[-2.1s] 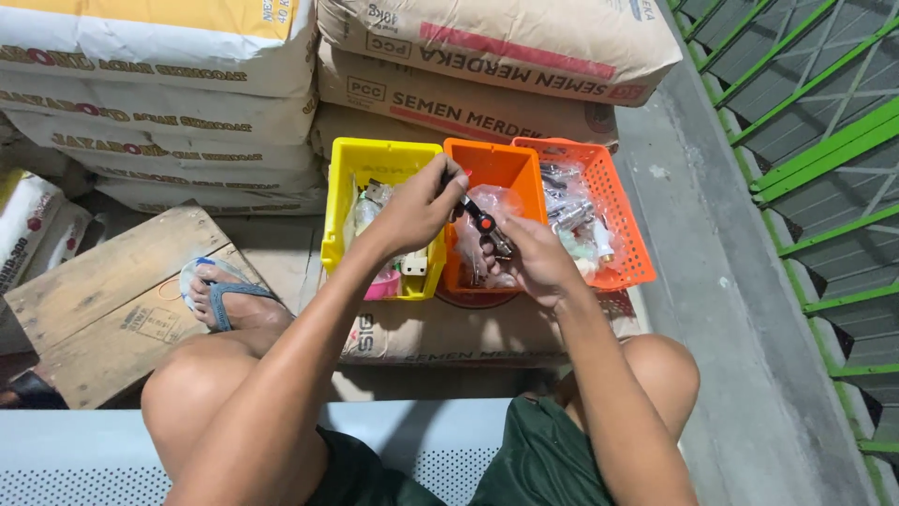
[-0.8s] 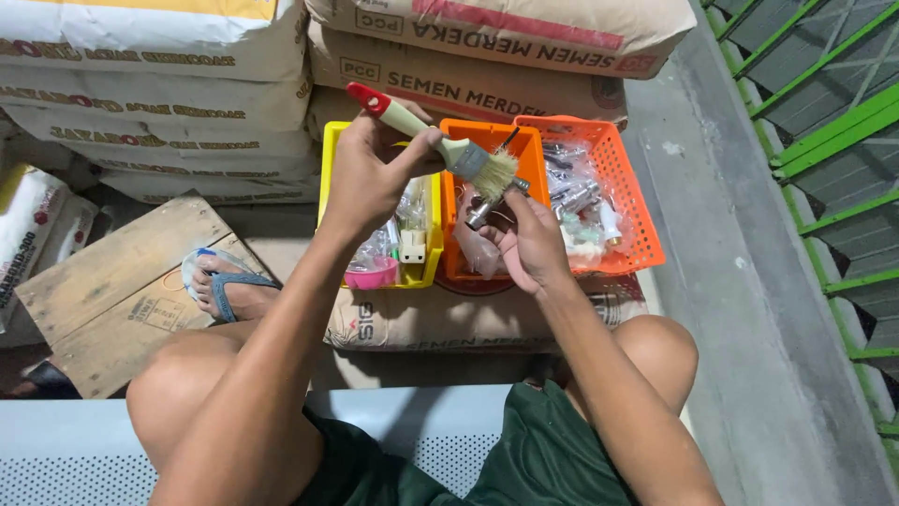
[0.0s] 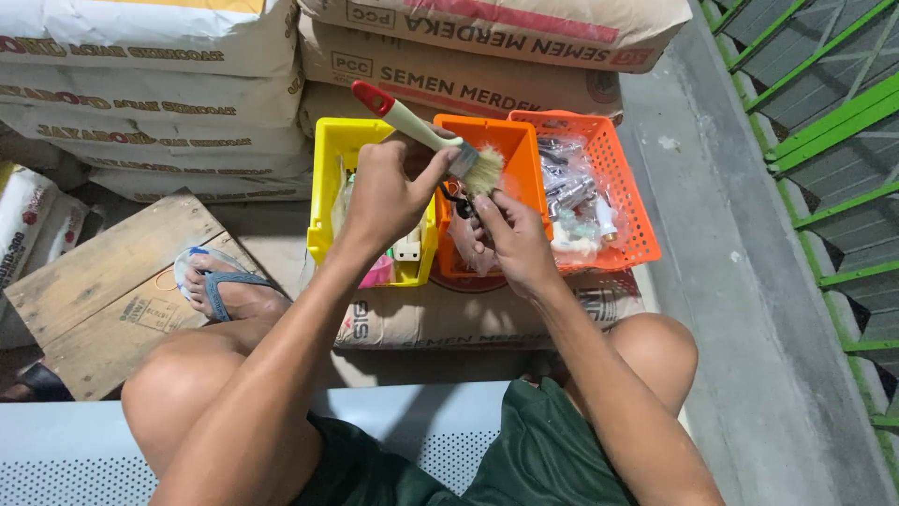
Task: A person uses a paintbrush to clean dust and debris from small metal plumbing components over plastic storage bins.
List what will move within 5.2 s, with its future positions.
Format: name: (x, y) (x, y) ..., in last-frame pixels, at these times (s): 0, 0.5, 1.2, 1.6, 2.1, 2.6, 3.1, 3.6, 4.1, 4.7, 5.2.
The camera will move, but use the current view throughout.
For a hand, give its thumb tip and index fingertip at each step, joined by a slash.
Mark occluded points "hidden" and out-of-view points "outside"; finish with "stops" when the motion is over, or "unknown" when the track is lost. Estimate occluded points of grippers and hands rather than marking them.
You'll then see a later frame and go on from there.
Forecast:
metal faucet with black lever: (471, 204) (484, 191) (509, 185) (510, 185) (509, 184) (507, 187) (508, 188) (503, 189) (488, 178) (475, 193) (486, 179)
paintbrush with red-tipped cream handle: (428, 136) (401, 120) (408, 121) (400, 115) (437, 138) (414, 124) (423, 132) (433, 141) (402, 132) (399, 128) (395, 120)
left hand: (455, 153)/(452, 135) (433, 130)/(428, 112) (435, 136)/(429, 129) (433, 130)/(431, 120) (452, 159)/(457, 141) (439, 133)/(429, 125) (453, 149)/(452, 132) (454, 161)/(452, 144) (426, 145)/(418, 131) (423, 141)/(415, 133) (430, 134)/(419, 127)
right hand: (478, 200)/(466, 209) (489, 190)/(484, 179) (529, 177)/(511, 196) (528, 176)/(510, 196) (528, 179)/(511, 195) (526, 178)/(510, 196) (525, 180)/(509, 198) (517, 186)/(502, 195) (481, 199)/(500, 176) (477, 212)/(489, 197) (489, 200)/(499, 188)

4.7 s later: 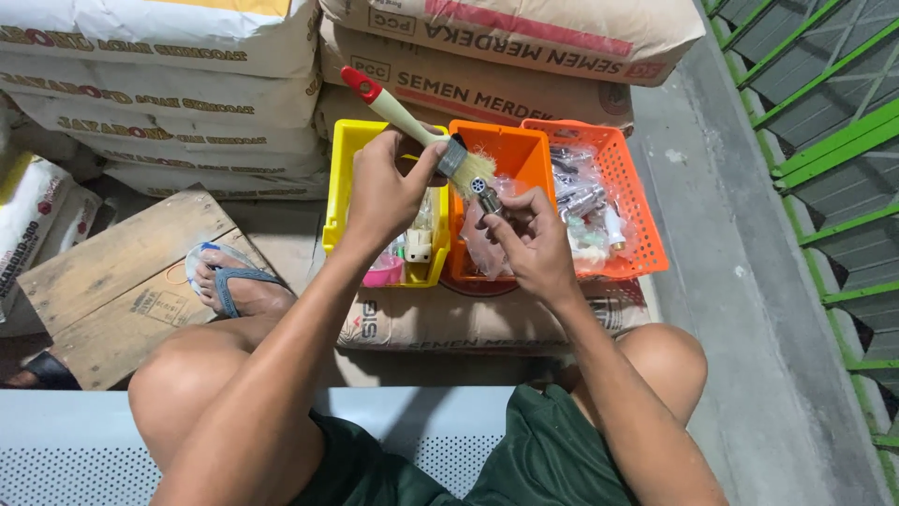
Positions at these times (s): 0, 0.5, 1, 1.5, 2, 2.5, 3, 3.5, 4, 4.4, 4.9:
metal faucet with black lever: (489, 198) (500, 185) (488, 199) (503, 179) (530, 194) (545, 187) (550, 188) (552, 188) (547, 189) (529, 203) (531, 216)
paintbrush with red-tipped cream handle: (419, 132) (414, 125) (427, 136) (362, 102) (440, 138) (447, 145) (449, 151) (447, 149) (442, 145) (430, 136) (460, 153)
left hand: (442, 146)/(433, 138) (448, 139)/(437, 132) (451, 156)/(442, 146) (391, 102)/(391, 104) (469, 149)/(459, 134) (472, 159)/(465, 144) (480, 167)/(477, 143) (479, 166)/(478, 141) (476, 164)/(471, 144) (460, 144)/(458, 131) (484, 164)/(484, 147)
right hand: (490, 216)/(502, 202) (502, 206)/(512, 194) (497, 220)/(507, 206) (509, 205)/(512, 194) (538, 194)/(522, 195) (536, 185)/(525, 189) (546, 189)/(536, 189) (548, 192)/(541, 185) (533, 189)/(533, 182) (544, 194)/(528, 189) (542, 198)/(531, 211)

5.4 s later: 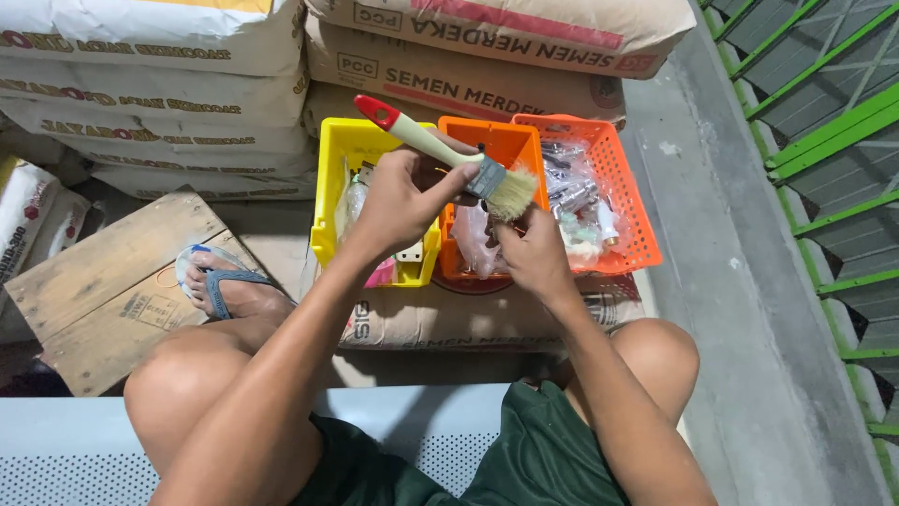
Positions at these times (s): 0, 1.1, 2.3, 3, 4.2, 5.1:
metal faucet with black lever: (508, 222) (516, 211) (506, 175) (494, 186) (493, 197) (498, 190)
paintbrush with red-tipped cream handle: (447, 155) (444, 151) (385, 112) (408, 131) (403, 136) (408, 140)
left hand: (476, 171)/(474, 148) (464, 170)/(460, 148) (410, 121)/(403, 110) (442, 140)/(429, 133) (434, 142)/(423, 137) (431, 135)/(422, 140)
right hand: (496, 217)/(488, 195) (502, 218)/(507, 205) (519, 197)/(533, 186) (501, 204)/(516, 189) (496, 217)/(505, 213) (502, 209)/(514, 210)

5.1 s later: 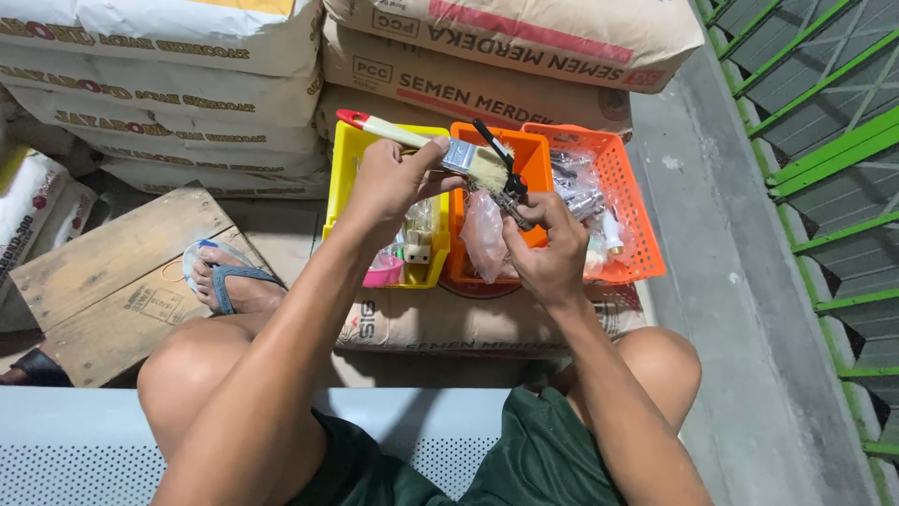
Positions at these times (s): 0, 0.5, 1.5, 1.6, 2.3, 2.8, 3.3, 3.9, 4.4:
metal faucet with black lever: (510, 197) (511, 198) (513, 199) (507, 195) (521, 204) (526, 196) (539, 190) stops
paintbrush with red-tipped cream handle: (424, 145) (423, 143) (395, 111) (407, 113) (440, 137) (421, 132) (417, 122) (402, 119) (408, 122)
left hand: (448, 140)/(437, 145) (438, 146)/(429, 149) (411, 120)/(413, 109) (428, 124)/(430, 113) (456, 156)/(441, 151) (444, 142)/(424, 142) (441, 132)/(438, 124) (433, 131)/(426, 140) (420, 132)/(414, 140)
right hand: (513, 215)/(525, 217) (507, 215)/(522, 219) (528, 196)/(542, 184) (521, 199)/(536, 183) (510, 209)/(528, 188) (521, 203)/(543, 186) (534, 196)/(563, 186) (541, 194)/(572, 187) (542, 197)/(572, 190)

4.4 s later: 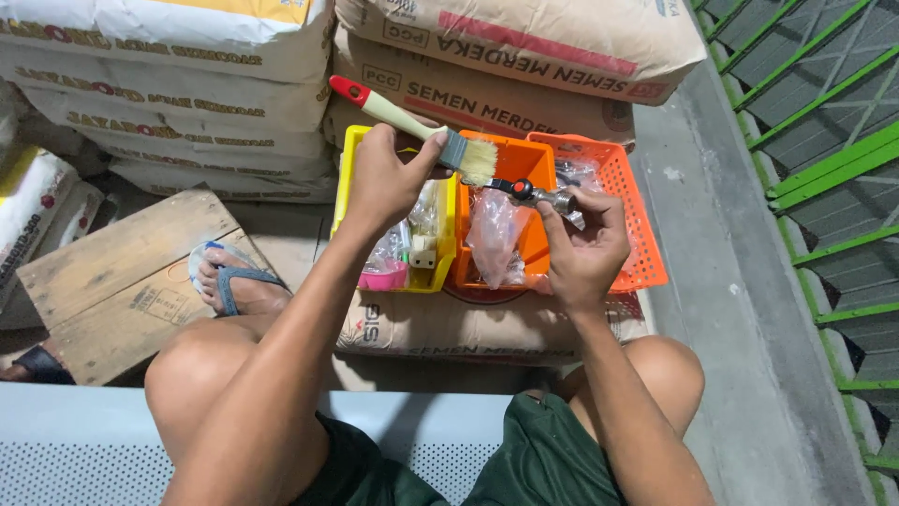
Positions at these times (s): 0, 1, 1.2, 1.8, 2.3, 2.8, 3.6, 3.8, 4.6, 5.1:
metal faucet with black lever: (541, 195) (546, 190) (575, 179) (550, 192) (528, 196) (514, 205) (550, 168) (537, 175) (501, 211) (514, 210)
paintbrush with red-tipped cream handle: (416, 128) (428, 138) (442, 165) (452, 158) (449, 153) (447, 149) (400, 115) (469, 167) (483, 185) (546, 177)
left hand: (428, 138)/(422, 145) (442, 157)/(432, 158) (463, 201)/(450, 194) (488, 171)/(481, 149) (478, 171)/(476, 144) (473, 170)/(474, 148) (413, 105)/(420, 117) (482, 160)/(487, 170) (500, 194)/(503, 187) (502, 239)/(518, 197)
right hand: (547, 203)/(576, 197) (560, 194)/(587, 182) (601, 181)/(616, 179) (576, 188)/(559, 193) (555, 195)/(547, 216) (535, 205)/(537, 217) (570, 191)/(570, 199) (541, 202)/(554, 199) (503, 221)/(497, 212) (550, 195)/(530, 188)

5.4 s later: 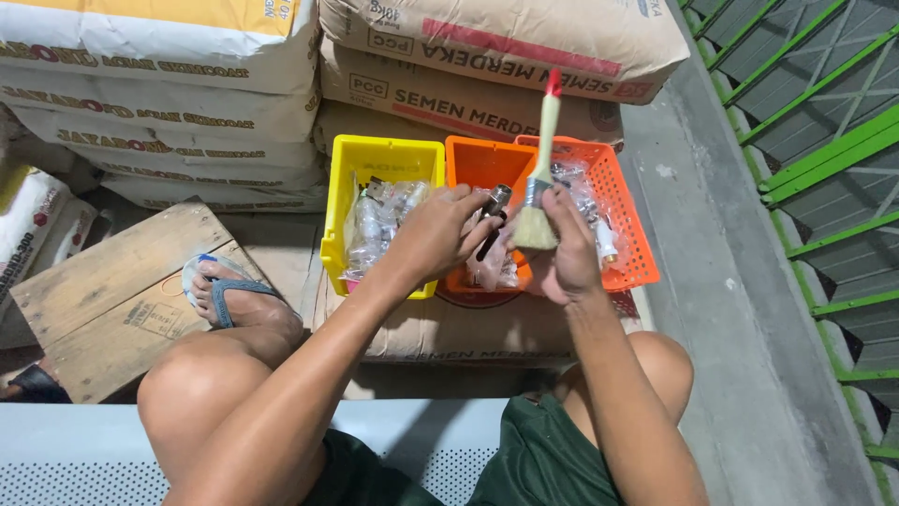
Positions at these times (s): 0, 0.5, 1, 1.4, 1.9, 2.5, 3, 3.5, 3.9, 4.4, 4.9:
metal faucet with black lever: (493, 211) (498, 210) (450, 194) (451, 205) (462, 211) (452, 186) (474, 203) (473, 198) (491, 213) (478, 200) (475, 192)
paintbrush with red-tipped cream handle: (541, 163) (620, 208) (554, 223) (550, 221) (560, 220) (550, 243) (543, 219) (574, 203) (596, 200) (583, 199) (579, 203)
left hand: (492, 221)/(490, 206) (498, 229)/(492, 221) (443, 179)/(460, 195) (455, 169)/(460, 204) (471, 179)/(475, 207) (443, 169)/(455, 182) (473, 198)/(484, 206) (467, 183)/(475, 193) (491, 194)/(500, 204) (472, 183)/(484, 210) (472, 182)/(481, 196)
right hand: (549, 192)/(532, 192) (573, 185)/(582, 202) (518, 216)/(515, 227) (505, 216)/(511, 228) (522, 212)/(516, 224) (505, 232)/(526, 260) (518, 205)/(515, 177) (533, 204)/(533, 242) (556, 193)/(548, 220) (537, 195)/(523, 188) (531, 202)/(515, 193)

